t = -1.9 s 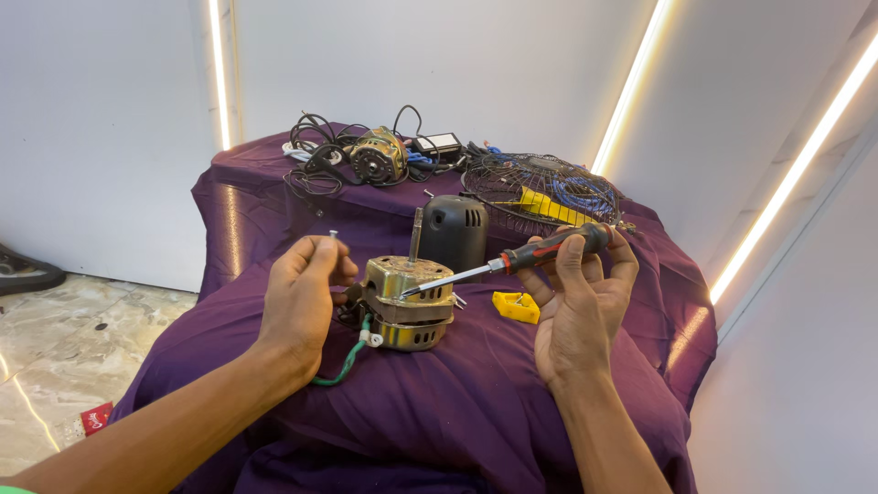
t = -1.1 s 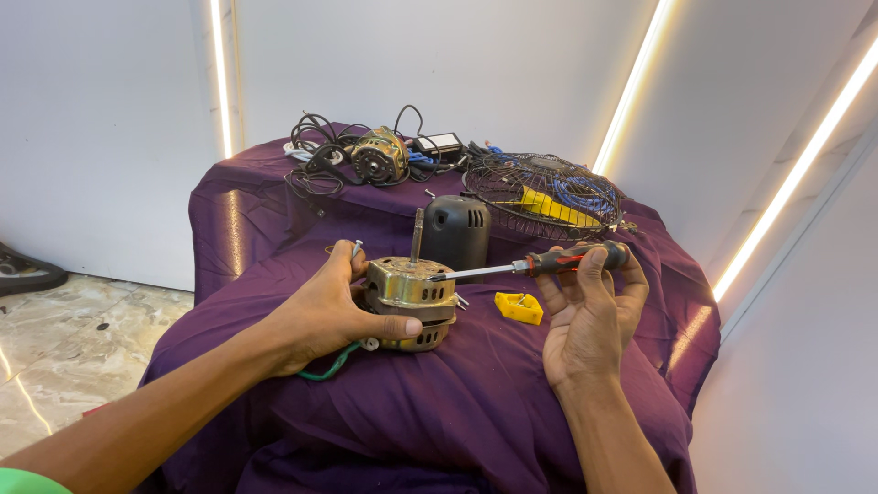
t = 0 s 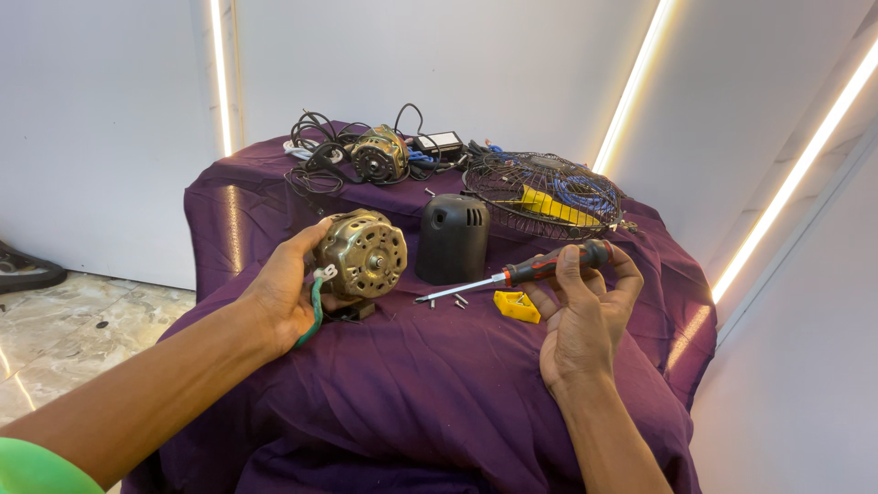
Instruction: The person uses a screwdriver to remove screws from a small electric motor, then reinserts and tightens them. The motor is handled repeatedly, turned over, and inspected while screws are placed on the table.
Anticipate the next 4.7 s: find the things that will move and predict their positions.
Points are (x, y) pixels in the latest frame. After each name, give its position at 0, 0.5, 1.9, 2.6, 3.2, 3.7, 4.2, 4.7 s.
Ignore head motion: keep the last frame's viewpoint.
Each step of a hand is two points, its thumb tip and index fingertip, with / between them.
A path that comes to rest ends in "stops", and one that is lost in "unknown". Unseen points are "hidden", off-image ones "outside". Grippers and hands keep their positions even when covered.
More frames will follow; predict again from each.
brass electric motor with green wire: (362, 257) (371, 261) (375, 267) (388, 274) (392, 273) (385, 262) (406, 259) (406, 259)
red and black screwdriver: (519, 273) (504, 279) (514, 291) (533, 280) (531, 269) (521, 279) (530, 281) (523, 288)
silver screw: hidden hidden (300, 248) (322, 248) (337, 216) (349, 191) (372, 409) (417, 303)
silver screw: (432, 303) (432, 303) (408, 326) (420, 322) stops
left hand: (325, 218)/(354, 230) (340, 227)/(357, 237) (354, 235)/(359, 242) (381, 245)/(353, 264) (405, 216)/(395, 265) (386, 227)/(338, 208) (367, 490)/(375, 392) (436, 325)/(420, 308)
right hand: (567, 251)/(601, 249) (547, 249)/(576, 240) (553, 252)/(595, 248) (602, 249)/(628, 247) (599, 244)/(596, 245) (589, 251)/(588, 252) (595, 266)/(595, 269) (583, 269)/(584, 274)

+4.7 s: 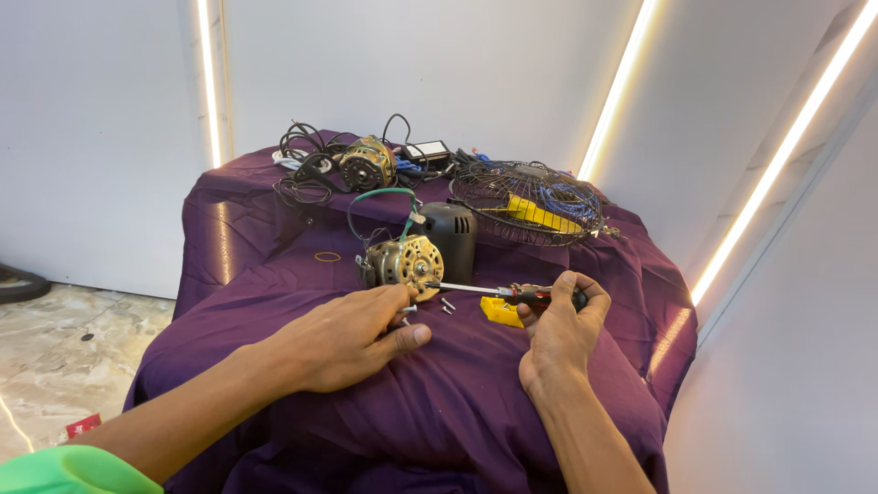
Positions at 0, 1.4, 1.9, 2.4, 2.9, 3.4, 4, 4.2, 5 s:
brass electric motor with green wire: (405, 266) (409, 276) (409, 276) (434, 222) (488, 252) (497, 274) (522, 274) stops
red and black screwdriver: (513, 294) (446, 242) (445, 242) (506, 258) (568, 295) (539, 365) stops
silver screw: (407, 310) (416, 374) (415, 375) (420, 386) (415, 395) (388, 348) (370, 339) (368, 342) (292, 297)
left hand: (426, 331)/(411, 314) (410, 477)/(411, 355) (415, 477)/(409, 353) (418, 475)/(413, 366) (394, 481)/(407, 372) (408, 399)/(366, 368) (412, 419)/(349, 351) (413, 421)/(345, 359) (327, 339)/(278, 315)
right hand: (571, 274)/(572, 279) (399, 269)/(448, 225) (399, 289)/(457, 250) (434, 203)/(477, 194) (501, 223)/(530, 234) (550, 251)/(540, 263) (579, 265)/(554, 277) stops

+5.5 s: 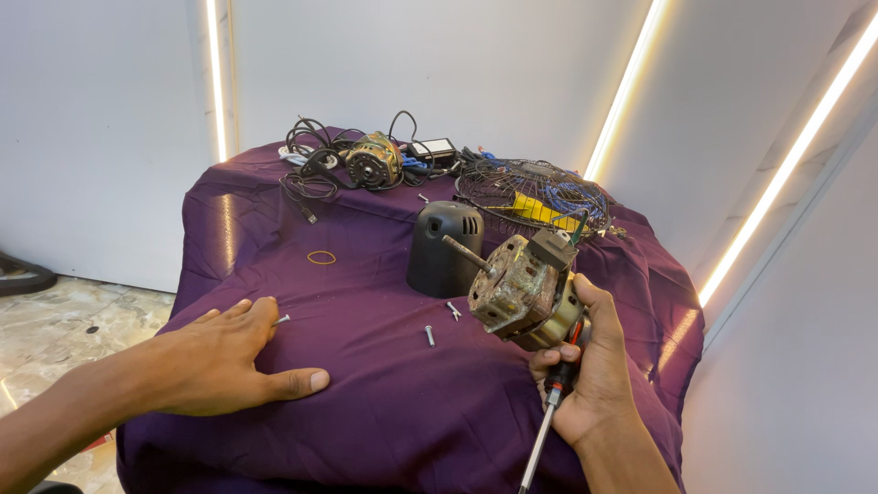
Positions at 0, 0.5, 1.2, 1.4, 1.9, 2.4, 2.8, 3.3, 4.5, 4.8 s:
brass electric motor with green wire: (525, 291) (526, 292) (497, 310) (498, 307) (477, 311) (482, 303) (485, 305) (487, 303) (479, 302) (478, 303)
red and black screwdriver: (557, 388) (558, 392) (540, 392) (535, 387) (522, 387) (523, 385) (530, 387) (534, 385) (526, 385) (525, 386)
silver screw: (283, 318) (282, 321) (280, 324) (282, 323) (274, 324) (377, 240) (425, 262) (435, 271) (350, 272) (362, 234)
left hand: (320, 380)/(263, 325) (316, 389)/(262, 321) (314, 390)/(262, 331) (318, 387)/(264, 328) (308, 388)/(257, 337) (408, 280)/(375, 253) (433, 281)/(428, 277) (442, 282)/(442, 284) (375, 287)/(348, 263) (378, 248)/(345, 250)
right hand: (586, 279)/(564, 289) (588, 282)/(566, 293) (540, 290)/(544, 307) (539, 288)/(539, 305) (510, 284)/(516, 311) (511, 281)/(513, 307) (518, 283)/(519, 310) (521, 282)/(525, 310) (513, 282)/(521, 311) (513, 281)/(523, 312)

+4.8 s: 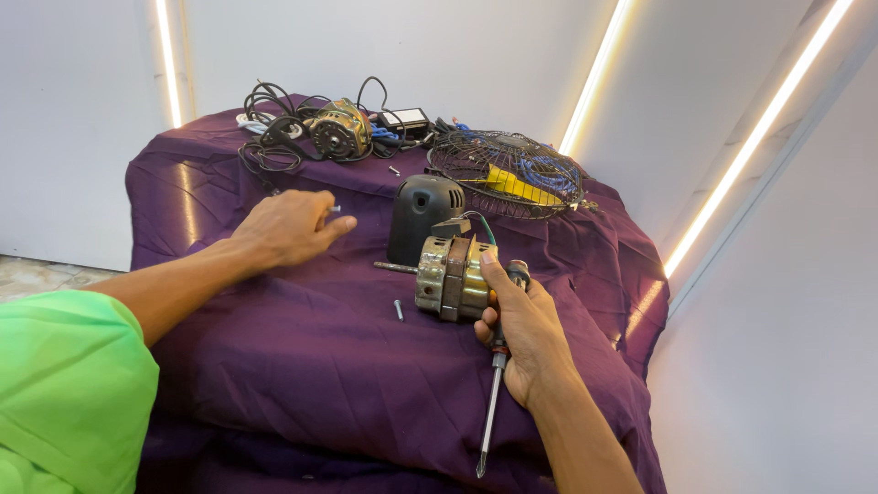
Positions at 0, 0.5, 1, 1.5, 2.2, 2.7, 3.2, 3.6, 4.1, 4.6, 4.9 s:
brass electric motor with green wire: (454, 277) (438, 278) (447, 280) (467, 278) (547, 253) (500, 262) (418, 282) (415, 280) (416, 280) (409, 272) (392, 237)
red and black screwdriver: (499, 357) (487, 361) (488, 358) (500, 358) (538, 358) (520, 361) (488, 367) (578, 301) (604, 279) (604, 262) (565, 275)
black plastic motor cover: (425, 215) (421, 209) (337, 161) (337, 197) (329, 189) stops
silver screw: (335, 209) hidden hidden hidden (365, 251) (357, 198) (335, 226) (334, 229) (334, 231) (322, 231) hidden
left hand: (352, 224)/(318, 226) (437, 226)/(423, 184) (349, 142)/(299, 107) (364, 205)/(336, 172) (384, 295)/(359, 262) (393, 212)/(368, 225) (393, 245)/(349, 235) (392, 247)/(348, 241) (392, 245)/(351, 244) (379, 231)/(386, 247) (349, 206)/(365, 224)
right hand: (489, 256)/(498, 286) (463, 261)/(474, 280) (471, 267)/(480, 280) (508, 259)/(502, 277) (609, 264)/(573, 273) (548, 255)/(532, 268) (511, 257)/(493, 270) (684, 272)/(663, 271) (683, 250)/(684, 249) (728, 250)/(699, 246) (673, 271)/(631, 256)

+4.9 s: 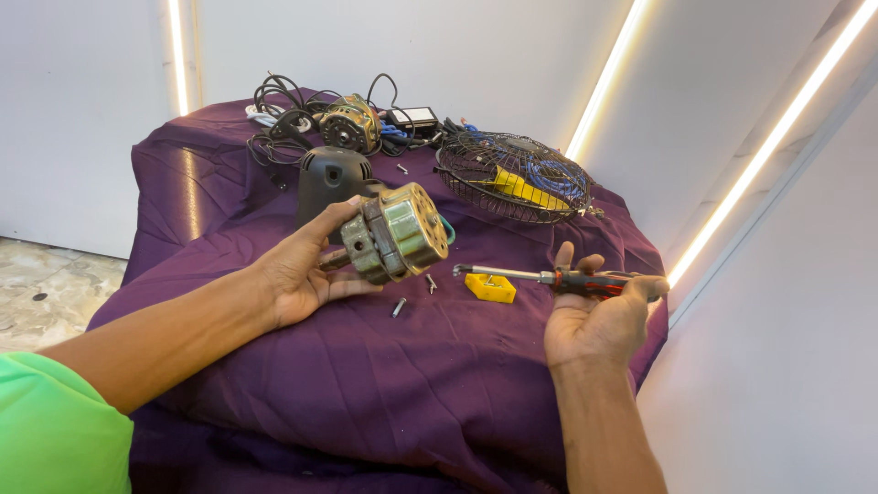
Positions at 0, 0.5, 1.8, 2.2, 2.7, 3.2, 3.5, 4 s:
brass electric motor with green wire: (394, 235) (380, 219) (371, 248) (370, 247) (363, 226) (377, 260) (388, 259) (388, 259)
red and black screwdriver: (565, 280) (529, 292) (527, 294) (524, 295) (522, 294) (523, 290) (514, 246) (479, 207)
silver screw: hidden hidden (295, 195) (294, 195) (313, 128) (308, 159) (306, 176) (302, 202)
left hand: (352, 202)/(367, 221) (336, 193)/(346, 206) (359, 244)/(327, 212) (357, 242)/(325, 207) (371, 212)/(321, 163) (398, 184)/(365, 172) (345, 211)/(332, 175) (340, 246)/(309, 217)
right hand: (674, 281)/(632, 264) (608, 293)/(600, 281) (608, 290)/(588, 281) (605, 289)/(596, 283) (605, 290)/(595, 284) (601, 286)/(598, 282) (606, 234)/(579, 223) (580, 163)/(567, 159)

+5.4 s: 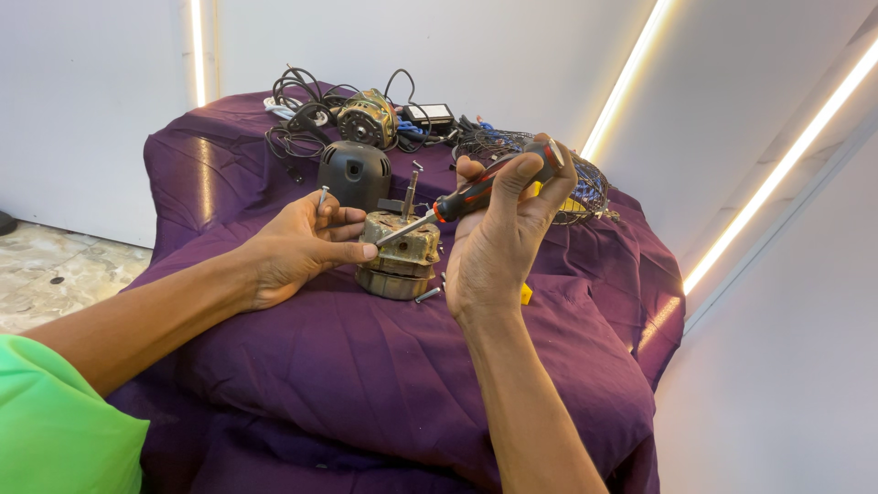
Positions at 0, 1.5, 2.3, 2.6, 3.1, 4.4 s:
brass electric motor with green wire: (398, 257) (392, 256) (388, 253) (381, 255) (375, 250) (419, 249)
red and black screwdriver: (460, 202) (484, 290) (505, 298) (435, 209) hidden (488, 299)
silver screw: (322, 198) (315, 202) (324, 245) (336, 266) (339, 269) hidden
left hand: (363, 255)/(328, 219) (354, 250)/(329, 220) (323, 250)/(331, 267) (330, 276)/(332, 271) (339, 280)/(340, 274) (406, 230)/(399, 227)
right hand: (534, 163)/(540, 139) (579, 264)/(558, 258) (524, 185)/(507, 187) (398, 243)/(379, 225) (367, 287)/(361, 241) (428, 229)/(422, 209)

